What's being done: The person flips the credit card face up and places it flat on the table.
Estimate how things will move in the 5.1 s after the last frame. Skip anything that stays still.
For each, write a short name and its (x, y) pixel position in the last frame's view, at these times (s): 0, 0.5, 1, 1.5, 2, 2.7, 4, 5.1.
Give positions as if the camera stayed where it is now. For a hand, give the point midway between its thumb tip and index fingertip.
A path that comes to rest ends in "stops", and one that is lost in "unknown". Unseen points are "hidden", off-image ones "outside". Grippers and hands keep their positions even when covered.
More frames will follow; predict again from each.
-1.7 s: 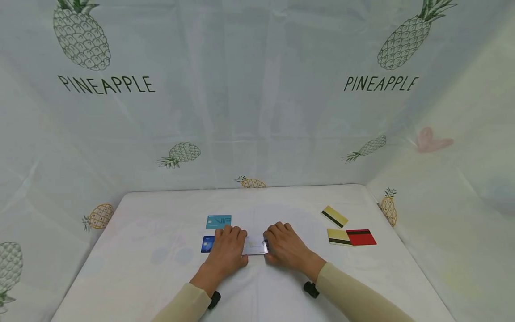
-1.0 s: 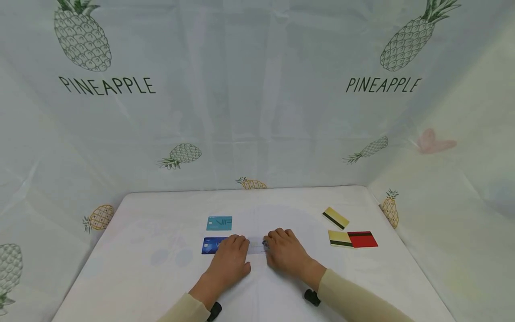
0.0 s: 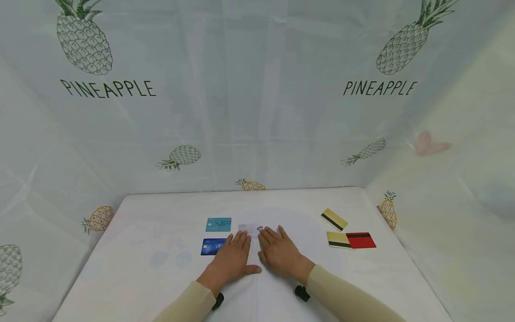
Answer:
gold credit card: (339, 240) (339, 240) (339, 240) (339, 240) (339, 240) (339, 240) (301, 244) (275, 249)
right hand: (260, 247) (260, 242) (260, 242) (271, 243) (309, 248) (333, 255) (299, 262) (273, 271)

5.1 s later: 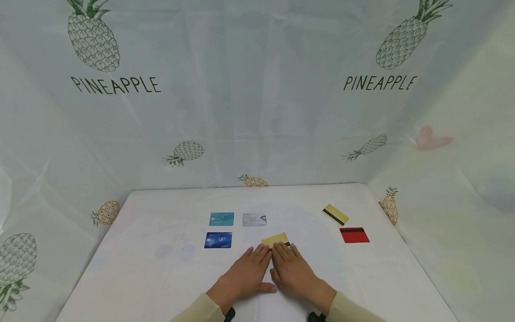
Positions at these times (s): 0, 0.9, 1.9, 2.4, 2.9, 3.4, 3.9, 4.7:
gold credit card: (276, 242) (258, 249) stops
right hand: (274, 264) (266, 260) (265, 257) (264, 256) (264, 256) (262, 256) stops

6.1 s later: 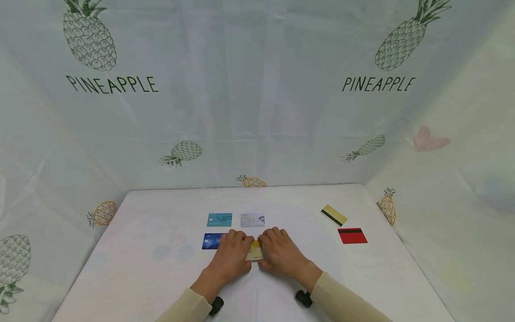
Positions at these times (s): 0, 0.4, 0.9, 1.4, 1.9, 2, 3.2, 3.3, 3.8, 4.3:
left hand: (252, 254) (246, 249) (246, 246) (246, 245) (250, 260) (254, 264) (258, 267) (258, 267) unknown
right hand: (260, 253) (265, 248) (266, 246) (264, 245) (264, 252) (263, 255) (279, 246) (288, 242) (323, 232) (320, 233)

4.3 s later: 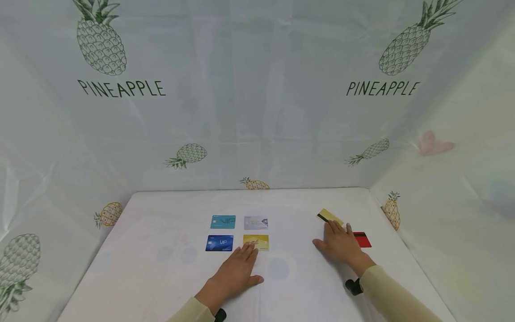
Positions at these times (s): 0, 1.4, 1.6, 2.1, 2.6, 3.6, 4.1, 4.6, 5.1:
gold credit card: (330, 219) (285, 261) (280, 265) (273, 264) stops
right hand: (323, 236) (288, 290) (282, 293) (278, 284) (283, 272) stops

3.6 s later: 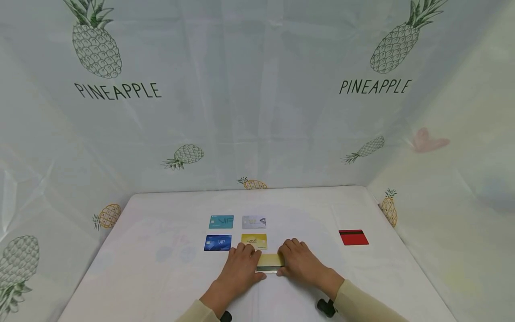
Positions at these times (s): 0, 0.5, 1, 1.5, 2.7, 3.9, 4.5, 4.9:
gold credit card: (270, 263) (270, 263) (270, 263) (270, 262) (271, 259) (272, 258) (279, 251) (283, 248)
left hand: (264, 270) (264, 270) (263, 271) (264, 268) (272, 264) (271, 263) (271, 255) (274, 254)
right hand: (280, 269) (280, 268) (281, 269) (279, 268) (271, 267) (279, 261) (292, 253) (296, 251)

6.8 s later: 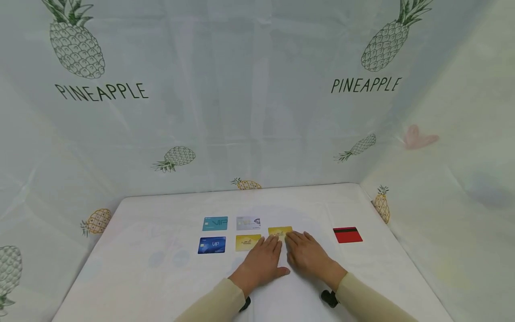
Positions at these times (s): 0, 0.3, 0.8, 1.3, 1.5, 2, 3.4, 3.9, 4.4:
gold credit card: (280, 233) (280, 228) (278, 221) stops
red credit card: (348, 234) (348, 234) (348, 234) (348, 234) (348, 234) (348, 234) (305, 246) (283, 257) (271, 263)
left hand: (288, 261) (286, 256) (285, 249) (284, 248) (284, 248) (284, 248) (273, 272) (278, 286) (266, 286)
right hand: (290, 249) (288, 243) (287, 236) (287, 235) (291, 238) (319, 246) (306, 264) (283, 275) (272, 283)

